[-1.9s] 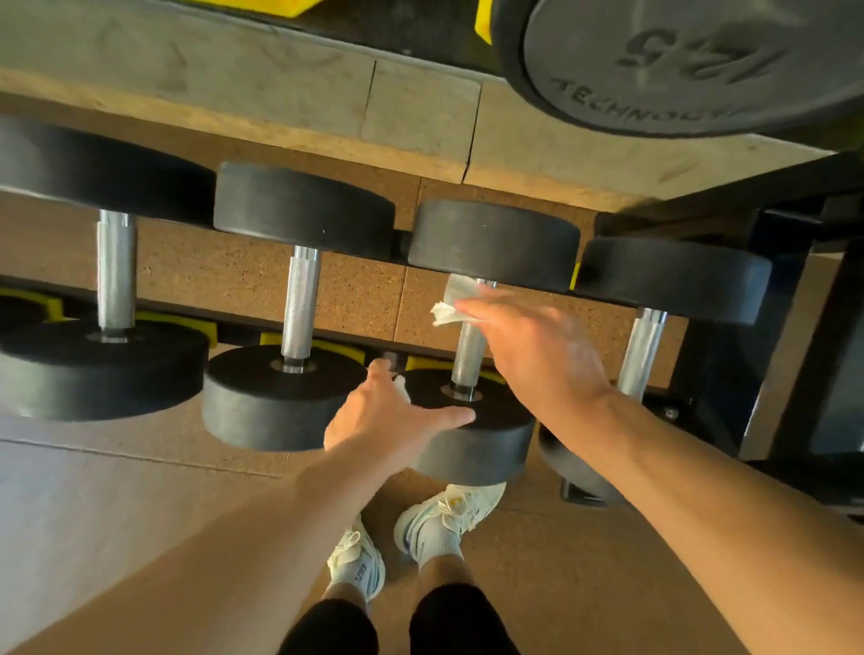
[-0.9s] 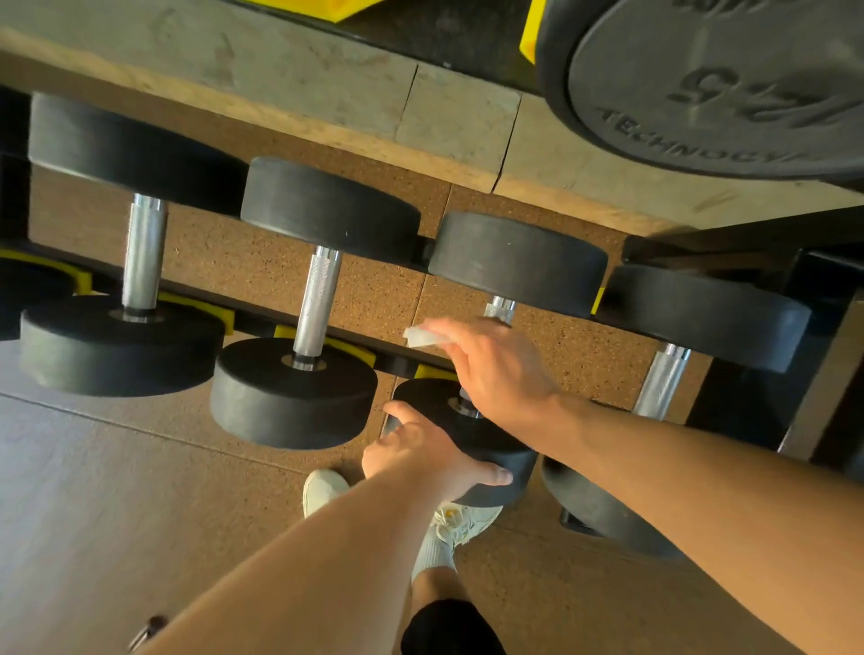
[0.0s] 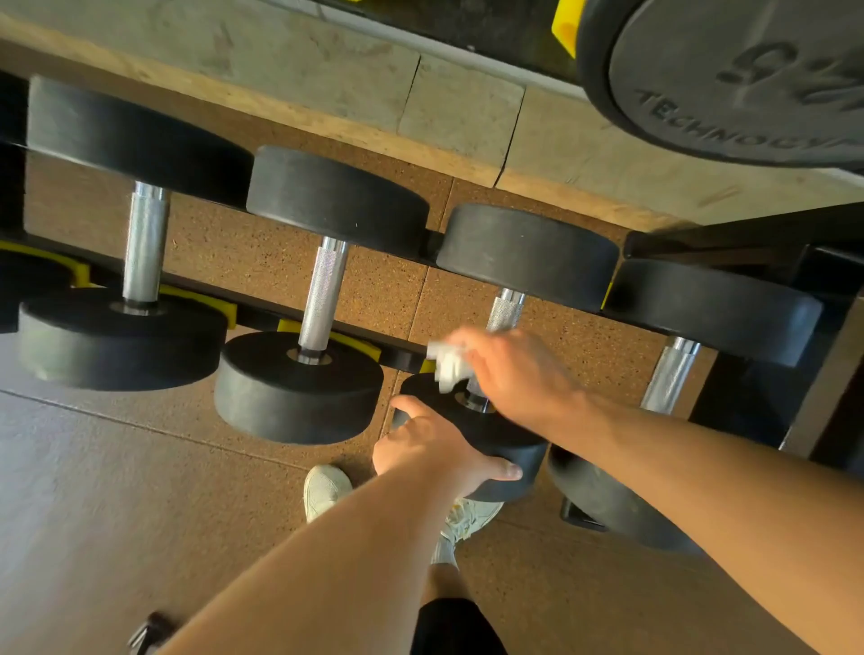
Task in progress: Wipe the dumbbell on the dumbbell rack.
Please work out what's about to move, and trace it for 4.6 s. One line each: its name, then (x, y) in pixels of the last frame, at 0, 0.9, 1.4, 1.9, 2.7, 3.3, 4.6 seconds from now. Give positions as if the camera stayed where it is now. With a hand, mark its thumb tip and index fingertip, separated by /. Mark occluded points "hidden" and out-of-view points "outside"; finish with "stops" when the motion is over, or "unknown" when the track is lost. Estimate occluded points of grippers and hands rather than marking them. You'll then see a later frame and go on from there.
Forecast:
white cleaning wipe: (450, 363) (452, 334) (564, 386) (519, 374) (502, 379) (486, 422) (234, 335)
left hand: (514, 470)/(393, 392) (514, 467)/(393, 391) (512, 467)/(395, 389) (514, 466)/(392, 391) (513, 468)/(390, 395) (525, 475)/(389, 393) (213, 321)/(218, 346)
right hand: (464, 350)/(444, 344) (472, 329)/(450, 313) (581, 364)/(577, 361) (539, 366)/(533, 366) (505, 393)/(497, 390) (515, 413)/(478, 384) (234, 315)/(267, 309)

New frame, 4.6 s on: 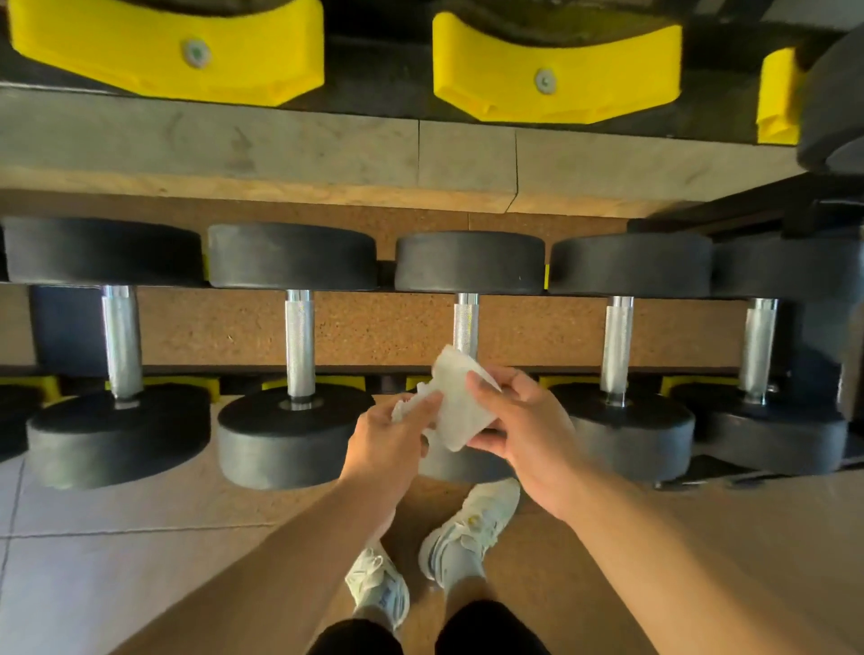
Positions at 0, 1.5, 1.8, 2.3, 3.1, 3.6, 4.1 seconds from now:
white cleaning wipe: (458, 396) (457, 396) (444, 352) (443, 376) (444, 325) (515, 358) (485, 318)
left hand: (435, 389)/(439, 410) (514, 446)/(385, 422) stops
right hand: (469, 378)/(471, 366) (471, 399)/(445, 408) (458, 344)/(433, 345) (454, 384)/(442, 380) (463, 348)/(450, 342) (526, 343)/(521, 345) (492, 315)/(484, 319)

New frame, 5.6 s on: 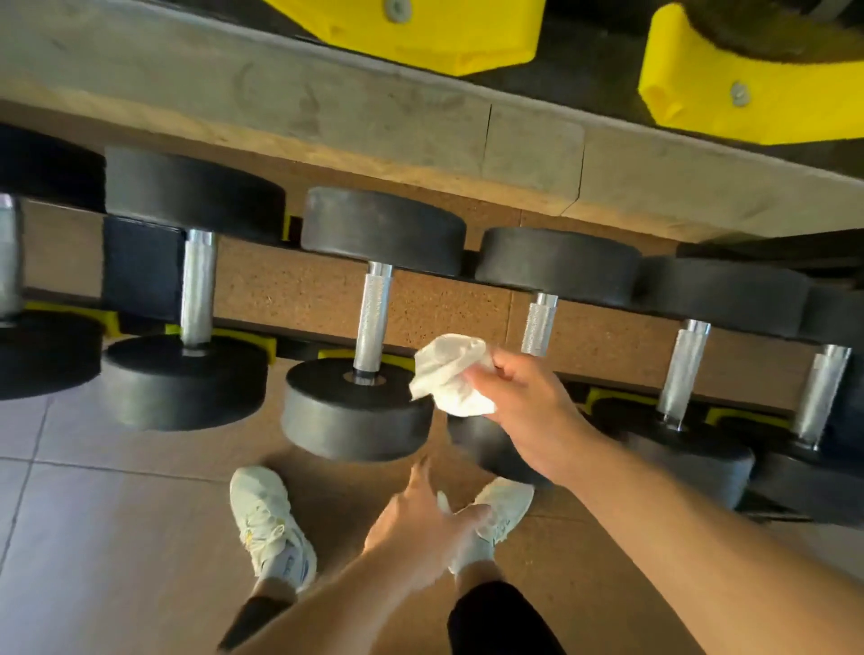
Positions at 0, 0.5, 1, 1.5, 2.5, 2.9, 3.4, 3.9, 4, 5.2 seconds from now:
white cleaning wipe: (452, 373) (230, 398) (284, 309) (347, 311) (406, 342) (385, 346) (391, 288) (359, 373) (353, 365) (58, 257)
small crumpled white wad: (443, 502) (154, 410) hidden hidden hidden hidden hidden hidden hidden (75, 384)
left hand: (498, 501)/(426, 447) (196, 354)/(235, 395) (302, 396)/(257, 391) (385, 421)/(269, 396) (391, 427)/(272, 399) (395, 431)/(290, 414) (391, 427)/(268, 399) (391, 429)/(299, 423) (394, 424)/(285, 420) (100, 380)/(110, 339)
right hand: (464, 367)/(450, 363) (242, 374)/(242, 369) (311, 319)/(296, 291) (372, 312)/(346, 300) (420, 331)/(406, 337) (390, 338)/(391, 342) (393, 294)/(392, 300) (370, 373)/(379, 373) (361, 357)/(373, 354) (38, 241)/(87, 239)

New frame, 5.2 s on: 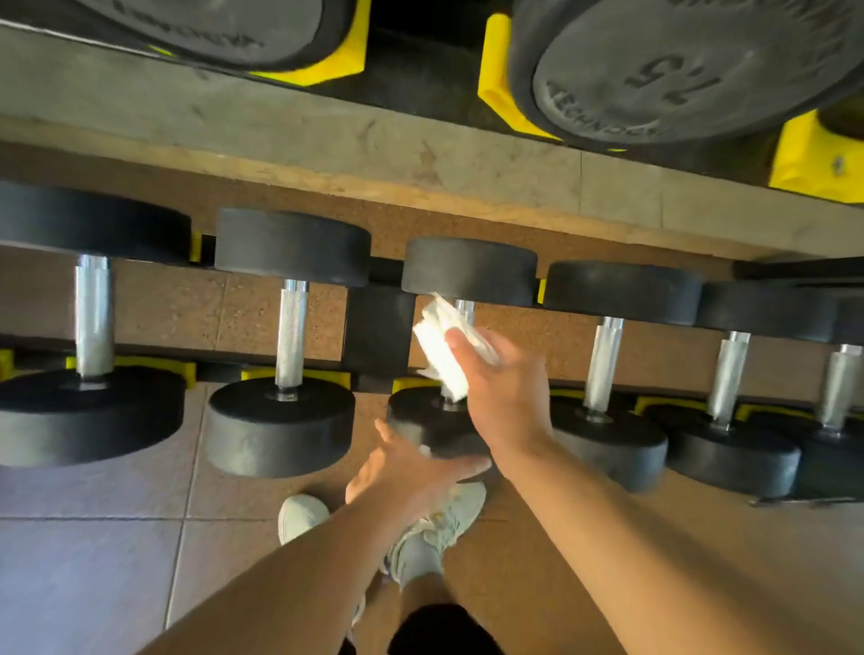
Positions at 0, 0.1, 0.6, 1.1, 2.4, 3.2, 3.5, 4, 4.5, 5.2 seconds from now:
white cleaning wipe: (447, 344) (417, 332) (440, 330) (442, 354) (462, 398) (462, 368) (472, 384) (394, 367) (114, 394) (125, 416)
small crumpled white wad: (425, 450) (431, 445) (437, 447) (437, 441) (438, 440) (436, 440) (433, 439) (424, 447) (52, 423) (91, 475)
left hand: (504, 448)/(400, 403) (505, 440)/(388, 414) (481, 447)/(391, 431) (481, 450)/(412, 441) (486, 452)/(418, 450) (482, 455)/(411, 441) (488, 455)/(411, 434) (435, 458)/(404, 441) (83, 394)/(150, 396) (106, 402)/(122, 420)
right hand: (449, 335)/(455, 325) (442, 345)/(424, 311) (465, 343)/(439, 331) (459, 398)/(436, 399) (470, 398)/(466, 384) (461, 388)/(467, 372) (465, 385)/(465, 381) (404, 373)/(405, 370) (127, 395)/(149, 393) (139, 413)/(145, 410)

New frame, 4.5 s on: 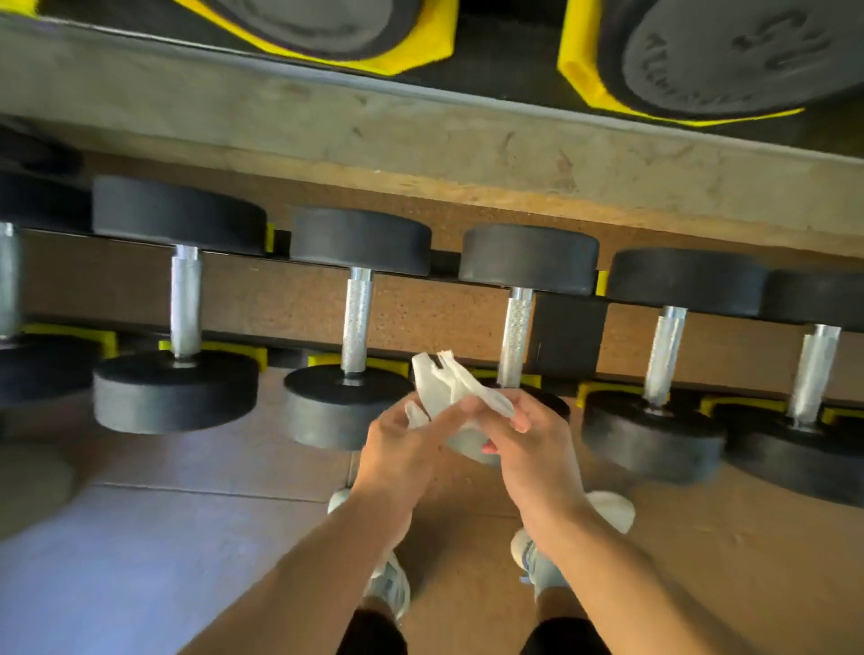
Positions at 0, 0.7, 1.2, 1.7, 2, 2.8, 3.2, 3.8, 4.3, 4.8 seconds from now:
white cleaning wipe: (456, 392) (436, 411) (482, 429) (518, 433) (486, 335) (505, 372) (502, 324) (504, 328) (497, 337) (569, 329)
small crumpled white wad: (416, 415) (397, 460) (438, 449) (465, 449) (475, 439) hidden hidden hidden hidden hidden
left hand: (475, 392)/(460, 394) (406, 398)/(407, 414) (483, 404)/(480, 428) (519, 438)/(505, 445) (535, 446)/(434, 412) (545, 441)/(456, 427) (556, 443)/(439, 427) (551, 447)/(441, 425) (557, 447)/(444, 424) (554, 445)/(448, 422)
right hand: (473, 394)/(473, 392) (478, 409)/(468, 406) (494, 410)/(494, 406) (496, 408)/(495, 410) (508, 327)/(480, 326) (517, 390)/(506, 397) (519, 334)/(494, 334) (520, 363)/(491, 365) (519, 330)/(494, 326) (582, 312)/(579, 314)

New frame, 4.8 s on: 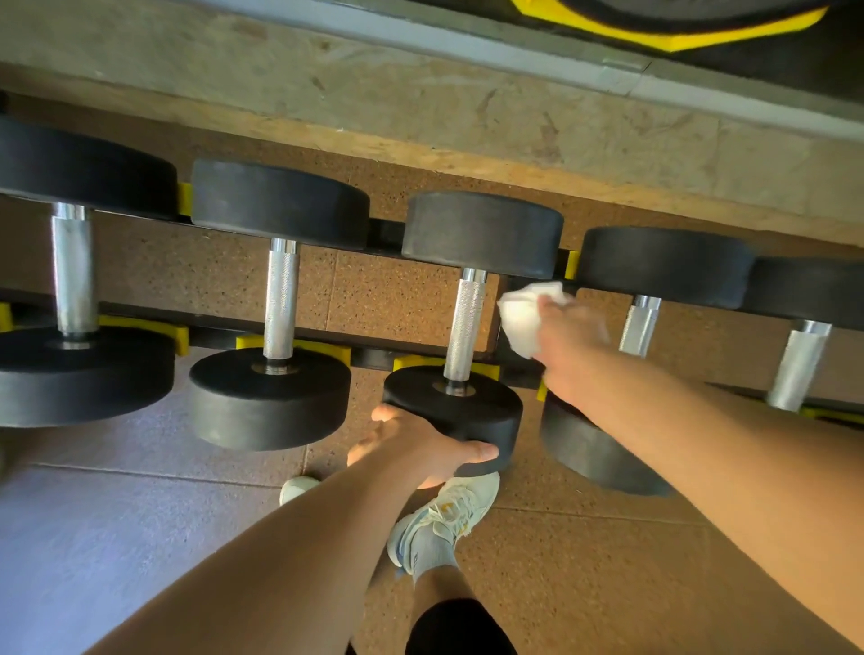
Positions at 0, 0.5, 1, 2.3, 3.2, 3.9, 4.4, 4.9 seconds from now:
white cleaning wipe: (528, 316) (489, 302) (486, 320) (458, 295) (87, 400) (168, 352) (262, 268) (261, 279)
small crumpled white wad: hidden hidden hidden hidden (6, 427) (142, 412) hidden hidden
left hand: (499, 449)/(391, 415) (502, 446)/(380, 422) (508, 440)/(394, 442) (498, 451)/(365, 411) (64, 387)/(92, 397) (169, 402)/(182, 382) (280, 406)/(180, 373) (297, 412)/(216, 389)
right hand: (543, 297)/(541, 300) (500, 294)/(494, 299) (485, 337)/(478, 331) (471, 319)/(434, 309) (83, 353)/(115, 363) (148, 353)/(157, 363) (281, 303)/(253, 299) (295, 308)/(242, 294)

